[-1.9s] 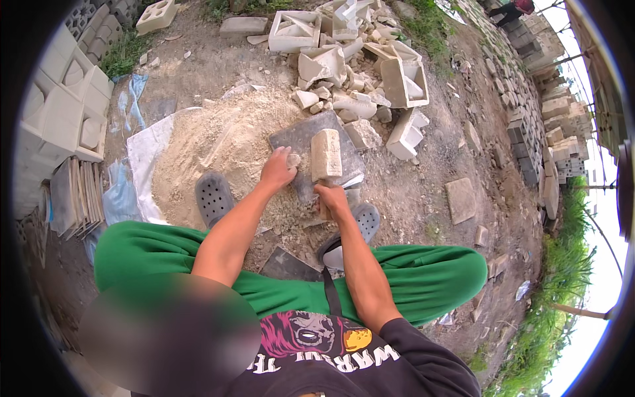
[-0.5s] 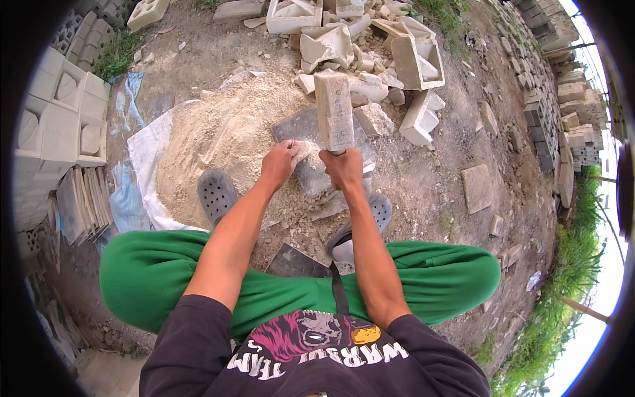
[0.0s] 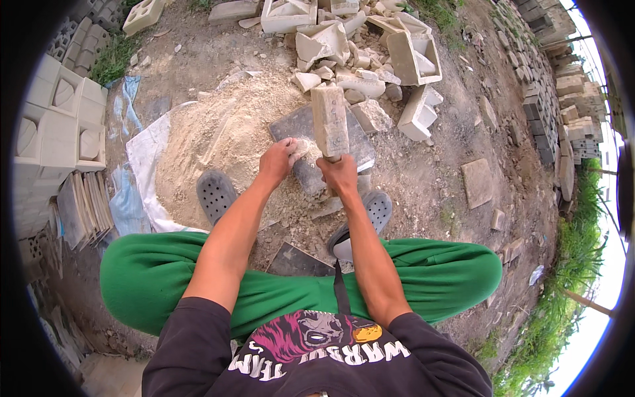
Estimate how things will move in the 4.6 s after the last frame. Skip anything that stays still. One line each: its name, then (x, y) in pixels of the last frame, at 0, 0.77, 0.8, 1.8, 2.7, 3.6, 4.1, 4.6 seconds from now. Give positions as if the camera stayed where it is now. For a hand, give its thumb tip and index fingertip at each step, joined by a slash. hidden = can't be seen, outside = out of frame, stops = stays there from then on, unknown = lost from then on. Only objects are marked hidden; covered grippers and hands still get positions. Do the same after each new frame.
wooden block mallet: (330, 124) (324, 137) (324, 140) (323, 141) (332, 134) (341, 141) stops
small beige concrete chunk: (300, 149) (303, 146) (302, 148) (301, 145) (301, 145) (292, 145) (284, 144) (284, 144)
left hand: (296, 156)/(296, 143) (298, 158)/(300, 145) (298, 160)/(300, 148) (299, 153)/(299, 141) (299, 151)/(296, 144) (293, 154)/(287, 144) (309, 163)/(307, 161) (315, 147)/(313, 146)
right hand: (316, 163)/(321, 168) (319, 171)/(325, 172) (319, 176)/(325, 177) (322, 175)/(327, 177) (321, 168)/(324, 172) (331, 176)/(337, 180) stops

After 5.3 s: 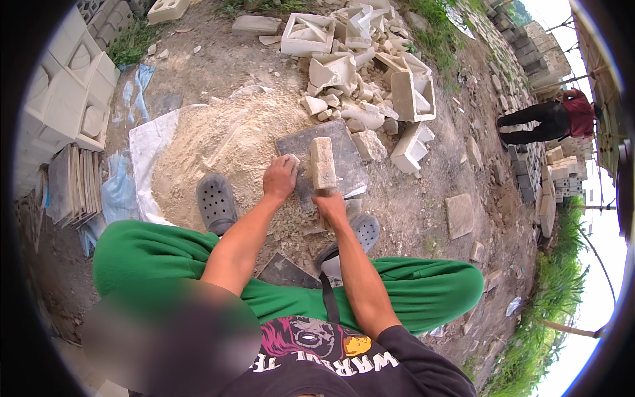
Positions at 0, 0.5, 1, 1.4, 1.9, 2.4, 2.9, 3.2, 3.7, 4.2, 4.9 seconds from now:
wooden block mallet: (322, 166) (328, 164) (337, 165) (337, 165) (320, 165) (320, 167) (345, 162) (333, 145) (330, 154) (322, 157) (335, 141)
left hand: (296, 169)/(294, 160) (298, 169)/(297, 159) (302, 174)/(301, 170) (308, 166)/(309, 167) (295, 166)/(293, 155) (292, 168)/(293, 155) (302, 172)/(303, 157) (302, 175)/(298, 164) (297, 167)/(291, 165) stops
right hand: (315, 198)/(319, 203) (318, 196)/(322, 201) (324, 196)/(326, 201) (324, 196)/(325, 201) (314, 195)/(318, 198) (315, 200)/(319, 203) (331, 194)/(334, 202) (320, 178)/(323, 184) (317, 187)/(320, 192) (313, 191)/(317, 192) (316, 175)/(322, 173)

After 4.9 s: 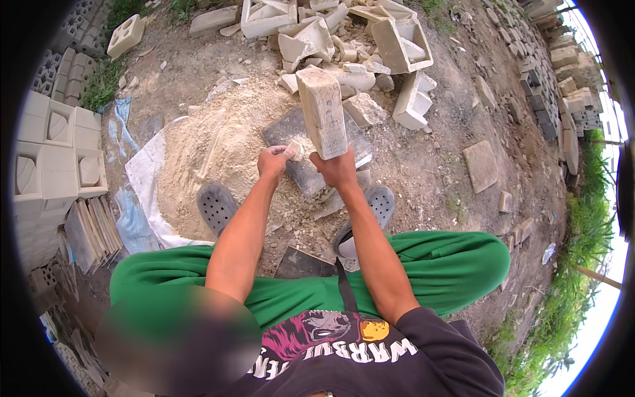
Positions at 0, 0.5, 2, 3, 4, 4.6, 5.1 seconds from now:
wooden block mallet: (322, 115) (325, 119) (312, 138) (327, 110) (337, 105) (339, 121) (334, 103)
right hand: (311, 157)/(317, 153) (314, 159)/(319, 163) (310, 175)/(318, 178) (312, 152)/(320, 147) (320, 148)/(326, 152) (320, 153)/(321, 157) (312, 145)/(319, 141)

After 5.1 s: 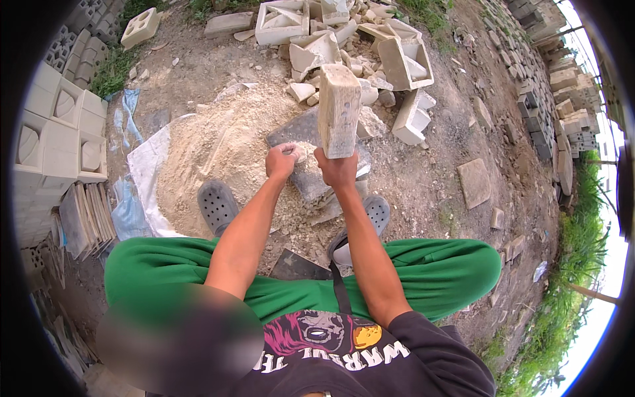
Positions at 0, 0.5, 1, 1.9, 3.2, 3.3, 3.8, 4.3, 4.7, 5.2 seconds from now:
wooden block mallet: (338, 113) (335, 123) (327, 127) (318, 138) (323, 129) (319, 142) (333, 132) (362, 104) (332, 128) (323, 139)
right hand: (314, 151)/(321, 148) (321, 162)/(325, 167) (318, 165)/(322, 170) (314, 174)/(319, 180) (311, 167)/(315, 169) (312, 172)/(317, 177) (314, 164)/(319, 161) (330, 144)/(335, 144) (323, 166)/(328, 172) (319, 177)/(323, 180)

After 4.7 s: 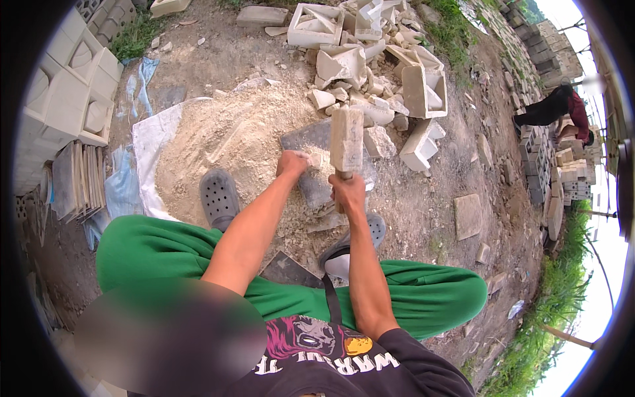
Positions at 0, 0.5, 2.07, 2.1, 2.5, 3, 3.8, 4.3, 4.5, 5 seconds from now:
wooden block mallet: (346, 142) (335, 151) (351, 140) (343, 147) (353, 132) (348, 131) (336, 158) (351, 165) stops
left hand: (311, 163)/(308, 160) (311, 161)/(309, 158) (309, 161)/(307, 158) (310, 161)/(309, 158) (306, 161)/(304, 158) (303, 161)/(300, 158) (313, 159)/(312, 151) (307, 165)/(307, 155) (319, 180)/(319, 168) (331, 186)/(338, 176)
right hand: (332, 177)/(334, 184) (325, 187)/(328, 190) (328, 176)/(331, 181) (327, 181)/(329, 186) (330, 170)/(332, 177) (328, 169)/(330, 176) (326, 193)/(330, 196) (334, 193)/(337, 199) stops

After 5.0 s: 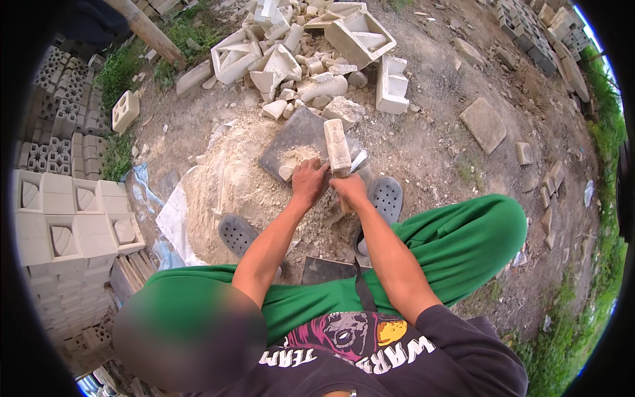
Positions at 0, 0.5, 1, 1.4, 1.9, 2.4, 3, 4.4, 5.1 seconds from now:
wooden block mallet: (337, 148) (338, 148) (340, 147) (316, 144) (308, 146) (305, 147) (306, 136) (307, 143) (313, 152)
left hand: (326, 176)/(327, 164) (311, 164)/(311, 160) (324, 182)/(325, 179) (292, 166)/(283, 154) (296, 179)/(287, 168) (294, 175)/(288, 168) (295, 174)/(288, 167) (287, 170)/(283, 162) (296, 175)/(286, 162)
right hand: (333, 183)/(337, 187) (334, 183)/(339, 187) (336, 183)/(341, 187) (322, 181)/(331, 183) (323, 182)/(329, 185) (320, 181)/(329, 184) (317, 174)/(324, 177) (314, 177)/(321, 177) (327, 186)/(335, 187)

